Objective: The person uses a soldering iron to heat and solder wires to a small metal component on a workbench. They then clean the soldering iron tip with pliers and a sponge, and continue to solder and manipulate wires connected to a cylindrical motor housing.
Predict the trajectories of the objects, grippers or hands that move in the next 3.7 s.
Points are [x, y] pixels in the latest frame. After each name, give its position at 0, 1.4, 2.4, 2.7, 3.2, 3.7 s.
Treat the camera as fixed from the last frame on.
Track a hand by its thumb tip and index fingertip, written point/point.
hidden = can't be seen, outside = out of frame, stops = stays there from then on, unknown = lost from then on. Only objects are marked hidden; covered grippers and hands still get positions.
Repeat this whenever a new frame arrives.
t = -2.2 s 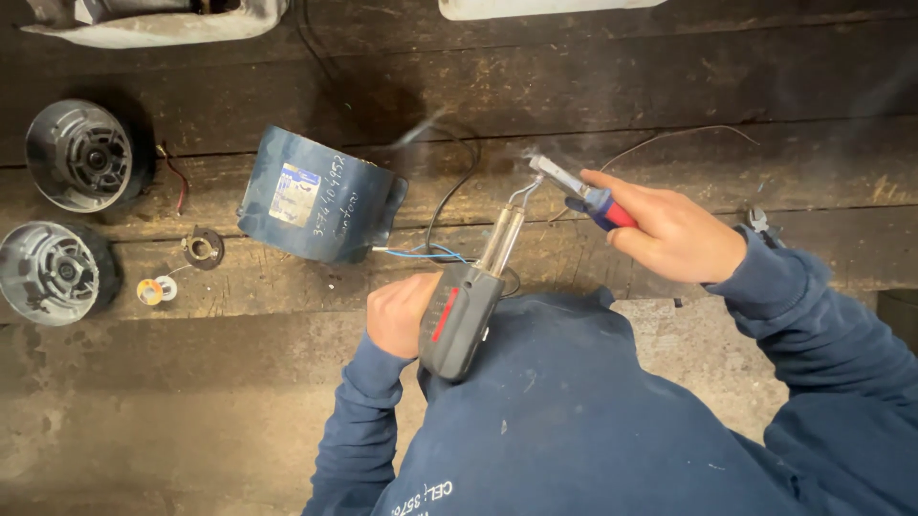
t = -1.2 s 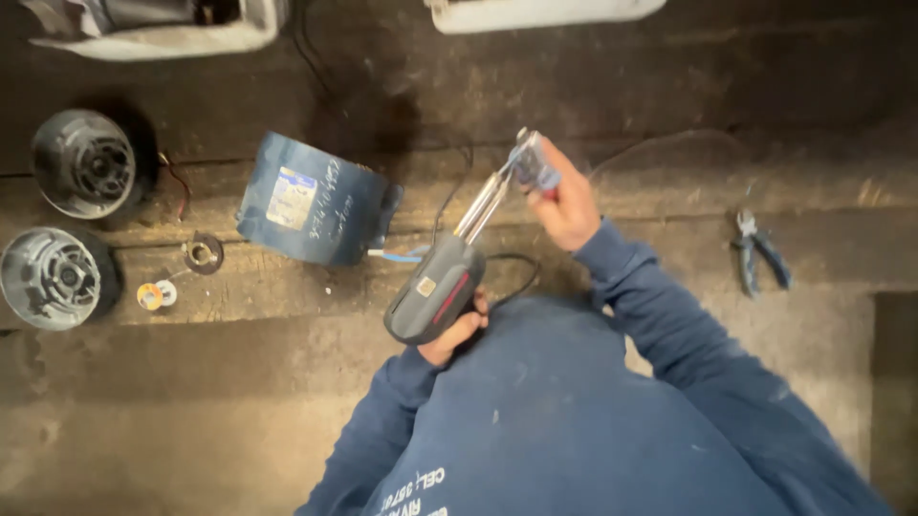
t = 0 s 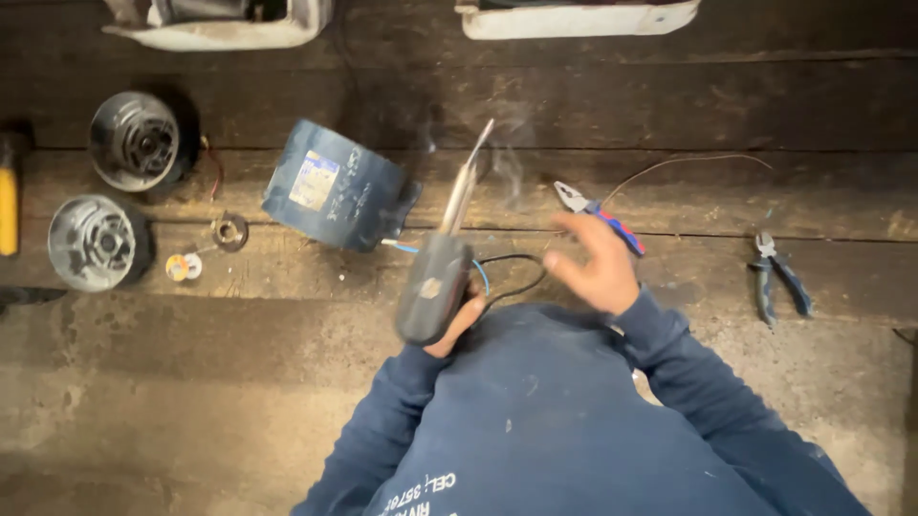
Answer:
black soldering gun: [435, 287] [433, 273] [339, 436] [335, 428] [324, 411] [315, 432]
round dark switch plate with brass ring: [229, 231] hidden hidden [85, 269] [60, 291] [60, 291]
left hand: [484, 305]/[477, 288] [411, 341]/[402, 279] unknown
right hand: [555, 256]/[564, 216] [413, 313]/[420, 256] [315, 442]/[330, 403] [311, 436]/[317, 396] [306, 443]/[300, 405] [291, 477]/[295, 443]

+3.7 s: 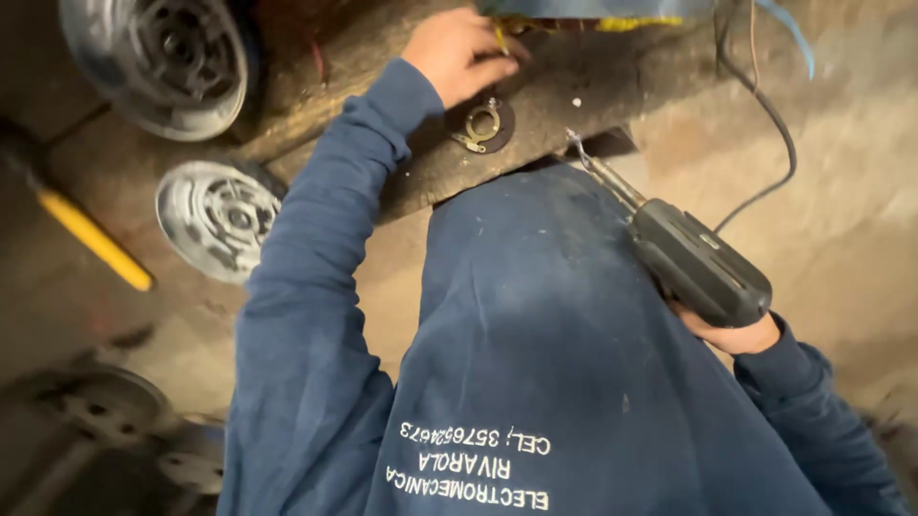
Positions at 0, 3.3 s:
black soldering gun: [697, 261] [644, 219]
yellow-sleeved motor lead wire: [501, 39] [531, 68]
left hand: [510, 69]/[520, 53] [535, 51]/[539, 48]
right hand: [677, 313]/[668, 277] [600, 273]/[595, 228]

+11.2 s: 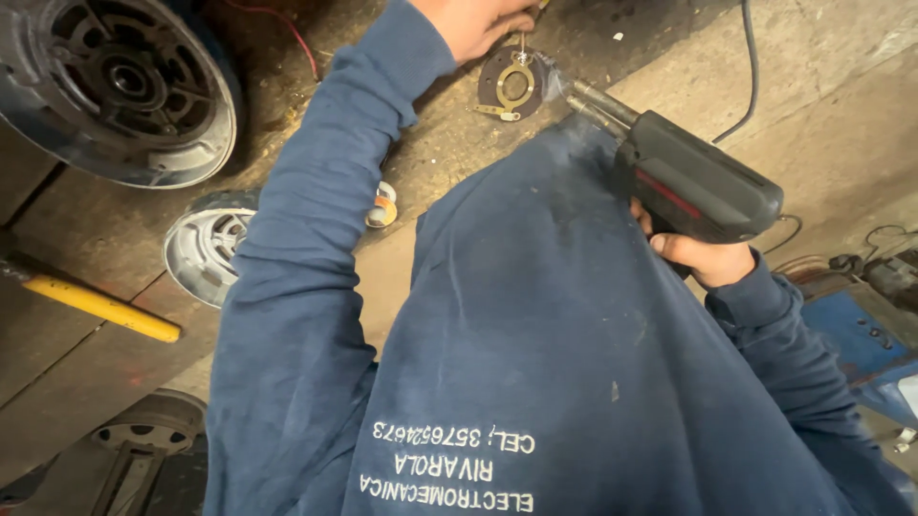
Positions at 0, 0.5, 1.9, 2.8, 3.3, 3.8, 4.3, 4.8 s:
black soldering gun: [697, 178] [697, 178] [684, 179] [771, 222] [865, 214] [871, 204] [860, 202] [842, 205]
yellow-sleeved motor lead wire: [524, 34] [522, 38] [525, 28] [517, 27] [511, 23] stops
left hand: [530, 26]/[537, 1] [530, 30]/[531, 6] [520, 45]/[518, 28] [511, 48]/[510, 32] stops
right hand: [657, 246]/[644, 186] [656, 244]/[643, 187] [647, 244]/[635, 194] [706, 277]/[690, 223] [795, 257]/[789, 220] [808, 245]/[797, 212] [798, 241]/[786, 210] [784, 244]/[773, 212]

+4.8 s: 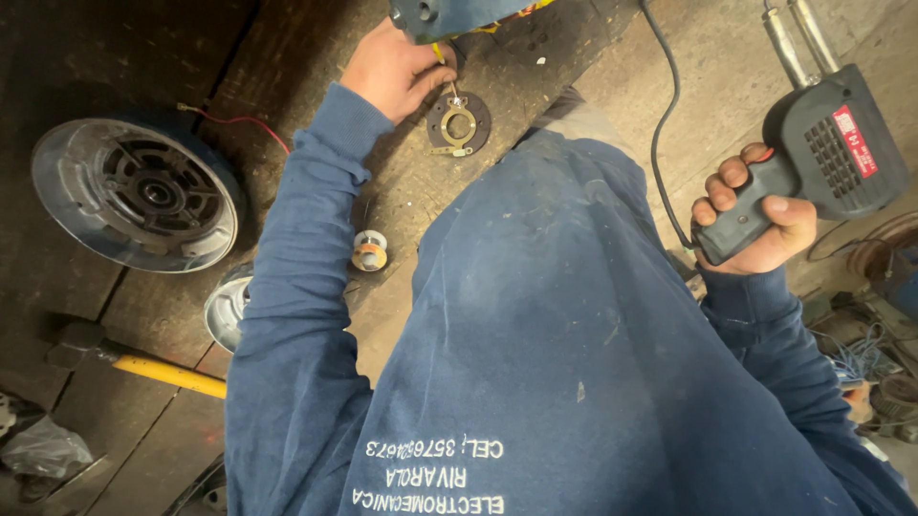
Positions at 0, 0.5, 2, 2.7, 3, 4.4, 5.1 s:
black soldering gun: [826, 149] [829, 146] [885, 10] outside outside outside outside
loose length of brown wire: hidden hidden hidden outside outside hidden [490, 246]
yellow-sleeved motor lead wire: [440, 57] [442, 52] [372, 98] stops
left hand: [452, 76]/[446, 67] [455, 74]/[450, 64] [501, 117]/[494, 101] [596, 134]/[584, 119] [600, 129]/[585, 110] [665, 134]/[642, 101] [430, 290]/[453, 263]
right hand: [776, 203]/[756, 173] [778, 198]/[758, 170] [854, 68]/[881, 18] outside outside unknown

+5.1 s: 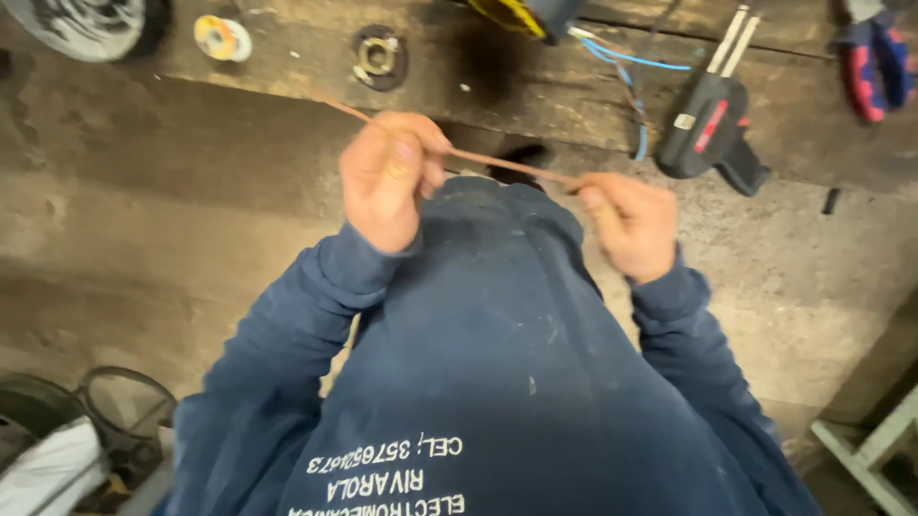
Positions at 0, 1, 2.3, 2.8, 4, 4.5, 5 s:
loose length of brown wire: [488, 161] [530, 43] [482, 12] [468, 2] [422, 87] [323, 121] [330, 124]
left hand: [410, 143]/[441, 149] outside outside outside [310, 38]/[296, 27] [231, 100]/[213, 91] [195, 61]/[192, 64]
right hand: [582, 193]/[576, 188] [638, 94]/[649, 90] [570, 113]/[577, 111] [556, 87]/[566, 91] [535, 155]/[548, 141] [438, 167]/[440, 163] [445, 186]/[455, 199]

